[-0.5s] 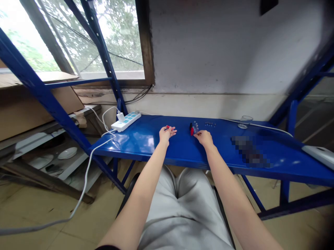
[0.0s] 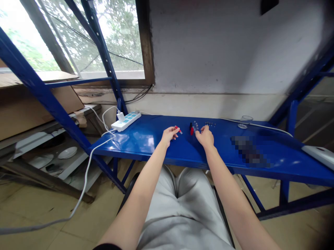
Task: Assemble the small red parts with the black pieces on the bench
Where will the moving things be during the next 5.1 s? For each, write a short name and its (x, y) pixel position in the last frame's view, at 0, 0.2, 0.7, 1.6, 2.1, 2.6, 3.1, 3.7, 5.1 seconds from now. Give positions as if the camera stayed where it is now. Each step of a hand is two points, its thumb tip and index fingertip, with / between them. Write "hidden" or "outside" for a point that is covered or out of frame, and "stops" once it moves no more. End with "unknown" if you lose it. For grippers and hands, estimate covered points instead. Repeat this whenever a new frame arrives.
small red part: (177, 129) (180, 131) (183, 131) (184, 131) (189, 133) hidden hidden (190, 130) (189, 128)
left hand: (180, 128)/(178, 129) (182, 129)/(180, 130) (182, 129)/(182, 130) (187, 132)/(185, 131) (194, 135)/(193, 135) (192, 136)/(189, 133) (191, 135)/(194, 132) (188, 130)/(188, 129) (191, 131)/(190, 132)
right hand: (198, 132)/(200, 130) (193, 128)/(192, 129) (188, 130)/(188, 132) (194, 135)/(194, 135) (197, 136)/(196, 136) (195, 137)/(198, 137) (196, 137)/(198, 137) (194, 138)/(195, 138) (191, 133)/(191, 134)

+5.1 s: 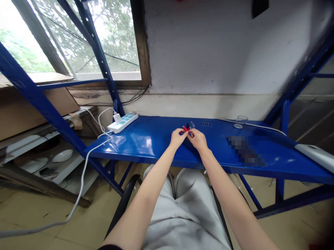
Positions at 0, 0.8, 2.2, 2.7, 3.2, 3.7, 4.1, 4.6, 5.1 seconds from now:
small red part: (185, 129) (156, 127) stops
left hand: (187, 132)/(186, 133) (159, 130)/(157, 131) (187, 134)/(190, 126) (186, 135)/(186, 134) (181, 132)/(181, 131) (181, 132)/(181, 132) (181, 132)/(181, 132) (182, 132)/(182, 132) (184, 134)/(188, 128)
right hand: (188, 134)/(188, 134) (186, 133)/(184, 133) (195, 136)/(195, 135) (193, 136)/(195, 136) (193, 136)/(194, 136) (191, 136)/(191, 137) stops

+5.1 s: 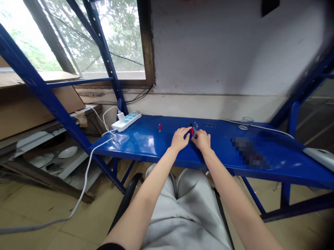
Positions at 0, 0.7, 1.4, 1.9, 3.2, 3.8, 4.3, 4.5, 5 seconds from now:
small red part: (191, 131) (188, 133) (185, 133) (185, 133) (163, 128) stops
left hand: (188, 134)/(192, 128) (188, 134)/(188, 133) (183, 131)/(184, 131) (183, 129)/(185, 131) (161, 125)/(164, 126) (161, 124)/(163, 125) (162, 124)/(164, 124) (163, 124)/(165, 123) (187, 135)/(192, 126)
right hand: (194, 137)/(195, 138) (191, 136)/(192, 138) (187, 137)/(188, 137) (186, 137)/(187, 137) (187, 136)/(187, 136) (187, 136)/(187, 136) (188, 135)/(188, 136) (190, 134)/(190, 135) (198, 136)/(195, 134)

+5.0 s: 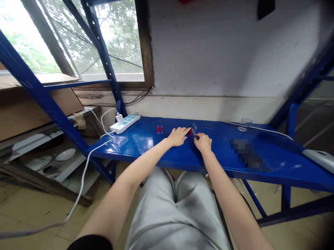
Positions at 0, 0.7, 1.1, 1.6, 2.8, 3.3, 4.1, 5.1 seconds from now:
small red part: (190, 133) (189, 134) (186, 132) (184, 132) (182, 131) (186, 132) (190, 128) (165, 130)
left hand: (186, 137)/(191, 128) (188, 133)/(189, 134) (182, 132)/(183, 132) (181, 132)/(181, 131) (178, 132)/(179, 130) (183, 133)/(184, 131) (188, 128)/(188, 128) (165, 127)/(165, 127)
right hand: (196, 138)/(194, 136) (193, 139)/(191, 136) (192, 138)/(191, 136) (192, 138)/(191, 135) (194, 132)/(192, 131) (191, 132)/(190, 131) (195, 129)/(192, 127) (193, 131)/(191, 129)

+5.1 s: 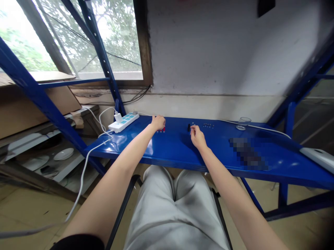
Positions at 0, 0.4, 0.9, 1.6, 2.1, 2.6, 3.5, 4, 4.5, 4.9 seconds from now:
small black piece: (189, 129) (189, 129) (189, 129) (189, 129) (189, 129) (189, 129) (186, 130) (183, 131) stops
left hand: (164, 126)/(164, 126) (164, 126)/(164, 126) (164, 126)/(164, 127) (164, 126)/(164, 126) (167, 126)/(166, 124) (185, 134)/(189, 126) (184, 131)/(185, 130) (181, 132)/(180, 131) (180, 131)/(179, 131) (179, 131)/(178, 131)
right hand: (192, 130)/(190, 127) (192, 130)/(190, 128) (192, 130)/(190, 128) (192, 131)/(190, 128) (198, 131)/(197, 128) (196, 136)/(193, 133) (190, 134)/(190, 132) (189, 133)/(190, 131) (190, 134)/(190, 131) (192, 131)/(190, 129)

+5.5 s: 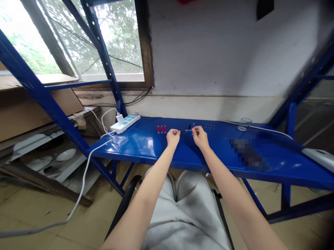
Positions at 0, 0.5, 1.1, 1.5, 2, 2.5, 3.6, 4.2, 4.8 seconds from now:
small black piece: (182, 131) (182, 131) (182, 130) (184, 130) (187, 131) (187, 131) (188, 133) stops
left hand: (179, 131)/(178, 131) (178, 132)/(178, 131) (178, 131)/(178, 130) (180, 131)/(180, 131) (184, 133)/(184, 132) (186, 132)/(185, 132) (186, 132)/(185, 138) (187, 132)/(188, 138) (188, 133)/(187, 134)

